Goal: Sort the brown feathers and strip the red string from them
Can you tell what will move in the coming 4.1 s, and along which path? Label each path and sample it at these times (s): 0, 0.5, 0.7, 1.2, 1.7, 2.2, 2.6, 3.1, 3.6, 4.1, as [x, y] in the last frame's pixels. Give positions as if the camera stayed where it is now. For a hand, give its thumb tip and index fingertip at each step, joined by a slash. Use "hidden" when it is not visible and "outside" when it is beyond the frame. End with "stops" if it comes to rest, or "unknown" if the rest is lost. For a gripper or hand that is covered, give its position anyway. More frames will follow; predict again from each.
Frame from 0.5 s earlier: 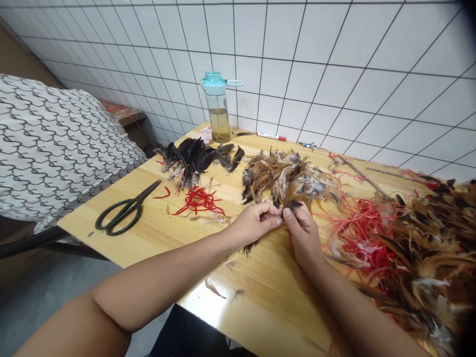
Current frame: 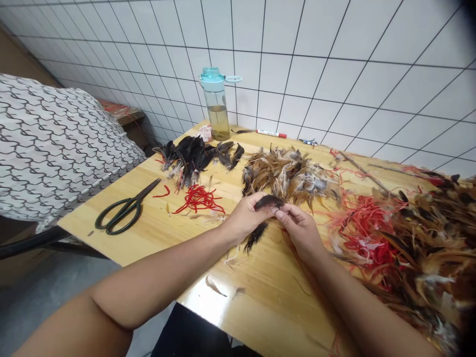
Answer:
small bunch of brown feathers with red string: [271, 201] [274, 201] [268, 199] [284, 195] [285, 194] [292, 194] [288, 207] [295, 200] [280, 205] [278, 201]
left hand: [282, 210]/[277, 206] [283, 208]/[276, 207] [279, 206]/[274, 205] [252, 192]/[260, 189] [262, 196]/[265, 198] [272, 202]/[264, 203] [266, 199]/[260, 200] [274, 201]/[273, 197] [280, 207]/[274, 204] [280, 207]/[274, 207]
right hand: [277, 211]/[276, 214] [278, 211]/[276, 219] [275, 215]/[272, 216] [283, 205]/[283, 213] [283, 206]/[282, 213] [290, 204]/[287, 211] [285, 208]/[282, 214] [283, 209]/[285, 219] [275, 214]/[277, 222] [280, 211]/[280, 219]

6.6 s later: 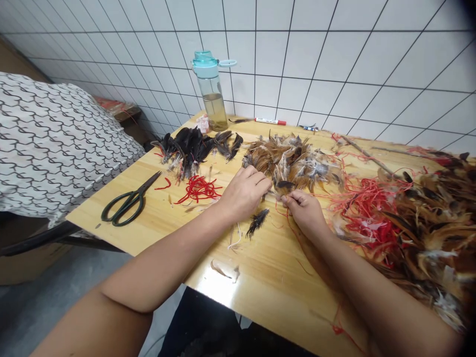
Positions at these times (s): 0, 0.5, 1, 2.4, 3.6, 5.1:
small bunch of brown feathers with red string: [285, 186] [298, 181] [288, 186] [283, 191] [286, 185] [280, 186]
small black feather: [257, 222] [257, 222] [257, 222] [257, 222] [257, 222] [269, 184]
left hand: [266, 189]/[266, 190] [260, 177]/[261, 180] [270, 189]/[271, 192] [279, 196]/[272, 199] [270, 193]/[274, 193] [283, 199]/[275, 194]
right hand: [283, 197]/[285, 206] [287, 190]/[289, 197] [282, 193]/[286, 202] [275, 202]/[278, 210] [280, 196]/[278, 204] [280, 195]/[288, 207]

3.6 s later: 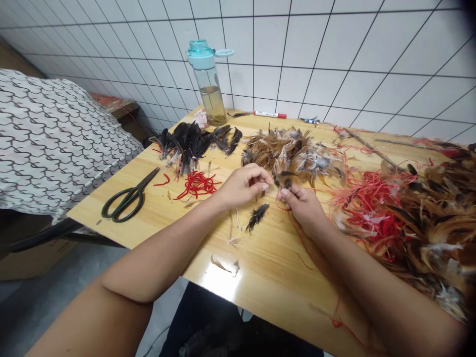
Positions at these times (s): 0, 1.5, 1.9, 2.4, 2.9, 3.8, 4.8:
small bunch of brown feathers with red string: [286, 179] [280, 180] [282, 183] [290, 172] [292, 171] [293, 170] [282, 184]
small black feather: [257, 216] [269, 178] hidden hidden hidden hidden hidden
left hand: [270, 187]/[273, 187] [283, 193]/[275, 188] [281, 194]/[273, 192] [247, 166]/[249, 164] [260, 174]/[267, 174] [263, 180]/[263, 175] [269, 186]/[270, 188]
right hand: [280, 191]/[278, 199] [280, 189]/[288, 202] [274, 194]/[282, 203] [287, 183]/[287, 190] [287, 183]/[286, 190] [290, 182]/[287, 190] [283, 192]/[287, 204]

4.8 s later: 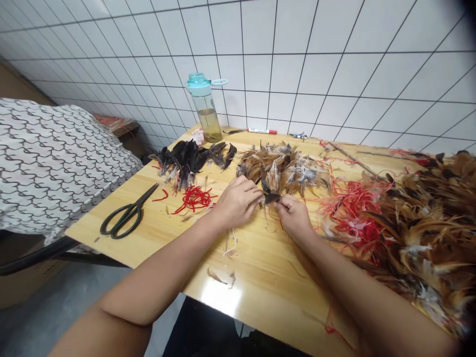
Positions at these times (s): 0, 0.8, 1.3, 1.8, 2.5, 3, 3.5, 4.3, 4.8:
small bunch of brown feathers with red string: [272, 195] [296, 177] [285, 185] [283, 186] [280, 187] [276, 197] [291, 189] [295, 181] [290, 186]
left hand: [260, 198]/[262, 199] [260, 345]/[303, 323] outside/[285, 352] [391, 177]/[386, 171] [298, 184]/[305, 180] [302, 174]/[307, 173] [326, 178]/[329, 183] [304, 151]/[308, 150] [306, 171]/[311, 172]
right hand: [275, 203]/[278, 214] [290, 186]/[287, 193] [283, 192]/[284, 199] [280, 194]/[278, 203] [278, 200]/[273, 204] [282, 199]/[276, 207] [286, 194]/[281, 201] [292, 188]/[286, 197] [285, 193]/[283, 203]

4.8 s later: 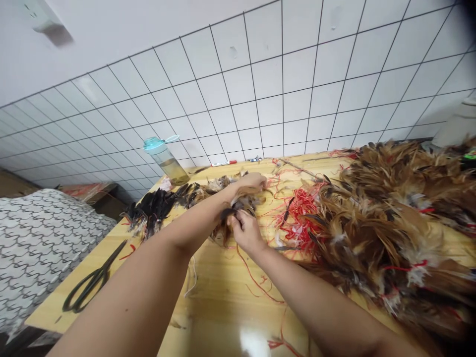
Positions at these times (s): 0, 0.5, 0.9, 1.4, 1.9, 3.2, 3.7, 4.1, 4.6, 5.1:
small bunch of brown feathers with red string: [234, 210] [246, 201] [240, 204] [235, 211] [233, 215] [231, 209] [237, 204] [242, 200] [234, 210] [232, 213]
left hand: [259, 189]/[264, 189] [247, 184]/[243, 185] [226, 205]/[224, 208] [227, 209]/[227, 211] [225, 214]/[224, 216] [216, 215]/[220, 212] [227, 221]/[227, 217] [220, 218]/[222, 220] stops
right hand: [231, 217]/[231, 226] [242, 206]/[241, 214] [240, 205]/[241, 213] [234, 215]/[236, 223] [224, 222]/[226, 224] [224, 222]/[227, 228] unknown

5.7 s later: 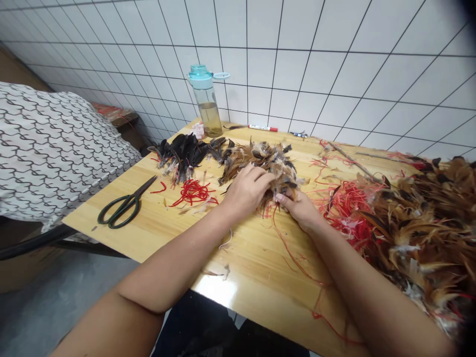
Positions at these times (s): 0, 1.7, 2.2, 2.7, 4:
small bunch of brown feathers with red string: [285, 187] [279, 188] [325, 168] hidden [310, 172]
left hand: [268, 183]/[273, 180] [280, 193]/[276, 194] [278, 176]/[283, 178] [280, 175]/[282, 177] [262, 178]/[265, 178]
right hand: [273, 195]/[276, 201] [271, 197]/[272, 205] [313, 177]/[302, 183] unknown

